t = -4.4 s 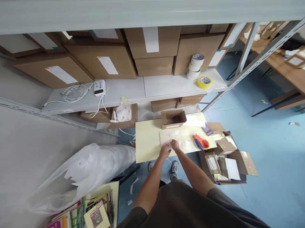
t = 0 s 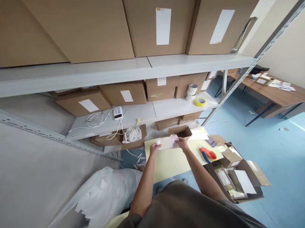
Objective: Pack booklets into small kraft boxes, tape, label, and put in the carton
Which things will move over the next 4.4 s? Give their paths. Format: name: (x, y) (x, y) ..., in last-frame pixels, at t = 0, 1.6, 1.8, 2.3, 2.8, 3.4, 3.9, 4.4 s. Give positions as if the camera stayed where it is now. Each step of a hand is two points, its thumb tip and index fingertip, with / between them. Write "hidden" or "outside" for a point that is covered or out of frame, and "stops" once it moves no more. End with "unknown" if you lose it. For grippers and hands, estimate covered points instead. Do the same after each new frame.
clear bubble wrap sheet: (167, 142) (177, 136) (178, 137) (177, 138) (171, 151) hidden hidden hidden
small kraft box: (180, 132) (180, 132) (180, 132) (180, 138) (172, 148) (170, 147) (171, 147) (179, 147)
right hand: (175, 141)/(177, 141) (185, 133)/(183, 130) (187, 134)/(185, 130) (188, 139)/(186, 133) (183, 146)/(180, 143) (180, 152)/(179, 146) (180, 152)/(177, 143) (193, 148)/(192, 140)

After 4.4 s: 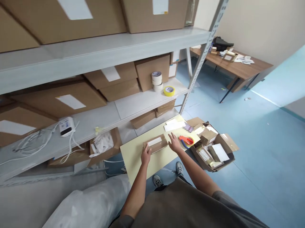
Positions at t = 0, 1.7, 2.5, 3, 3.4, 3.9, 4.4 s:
small kraft box: (156, 144) hidden (158, 151) (158, 151) (159, 151) (160, 151) (162, 146)
orange and blue tape dispenser: (186, 141) (163, 145) (168, 142) (165, 143) (165, 144) (163, 146) (184, 137)
right hand: (170, 142)/(168, 134) (165, 148)/(162, 146) (168, 145)/(172, 143) (165, 148)/(167, 144) (164, 147)/(166, 144) (163, 147)/(167, 144) (185, 138)/(189, 136)

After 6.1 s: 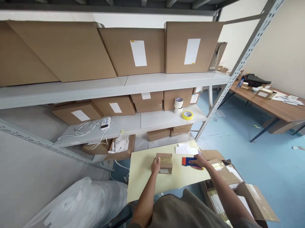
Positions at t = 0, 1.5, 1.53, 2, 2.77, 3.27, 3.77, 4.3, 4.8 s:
small kraft box: (164, 163) (170, 167) (170, 166) (163, 165) (161, 167) (162, 164) (163, 163) (164, 164) (161, 153)
orange and blue tape dispenser: hidden (190, 165) (191, 165) (184, 162) (163, 162) (185, 162) (186, 165) (188, 168) (187, 168)
left hand: (158, 158)/(158, 159) (160, 163)/(160, 163) (160, 163)/(160, 163) (154, 163)/(155, 165) (154, 160)/(156, 162) (157, 159)/(158, 162) (157, 160)/(159, 163) (157, 159)/(159, 161) (154, 160)/(153, 155)

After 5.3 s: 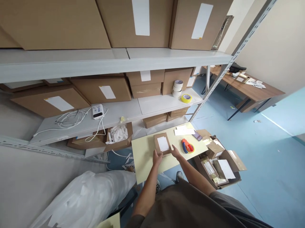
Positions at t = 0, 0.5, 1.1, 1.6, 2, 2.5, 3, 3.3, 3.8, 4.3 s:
white shipping label: (190, 131) (190, 131) (190, 131) (184, 131) (185, 130) (188, 128) (196, 125) (189, 126) (167, 140) (158, 137)
right hand: (170, 151)/(170, 146) (186, 136)/(185, 130) (189, 135)/(189, 132) (187, 132)/(188, 131) (187, 129)/(187, 130) (193, 126)/(193, 128) (200, 122)/(200, 125) (195, 124)/(195, 124) (169, 136)/(167, 132) (171, 143)/(170, 144)

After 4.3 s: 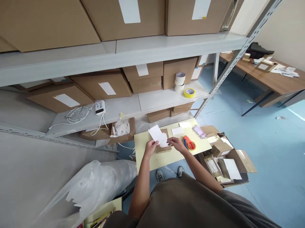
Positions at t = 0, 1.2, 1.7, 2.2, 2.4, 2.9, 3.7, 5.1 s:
small kraft box: (163, 142) (163, 142) (163, 142) (163, 142) (163, 142) (163, 142) (163, 142) (153, 140)
white shipping label: (156, 134) (170, 140) (155, 135) (118, 149) (108, 151) (138, 136) (161, 143) (148, 141)
label backing paper: hidden (186, 139) (166, 133) (127, 135) hidden hidden hidden hidden
left hand: (159, 141)/(160, 140) (162, 139)/(161, 141) (148, 138)/(150, 137) (111, 153)/(114, 152) (104, 157)/(108, 155) (139, 144)/(141, 143) (158, 148)/(157, 148) (153, 146)/(148, 142)
right hand: (168, 141)/(167, 141) (193, 135)/(191, 137) (168, 132)/(170, 134) (126, 134)/(129, 133) (121, 131)/(123, 131) (139, 140)/(141, 144) (163, 147)/(165, 143) (158, 146)/(159, 145)

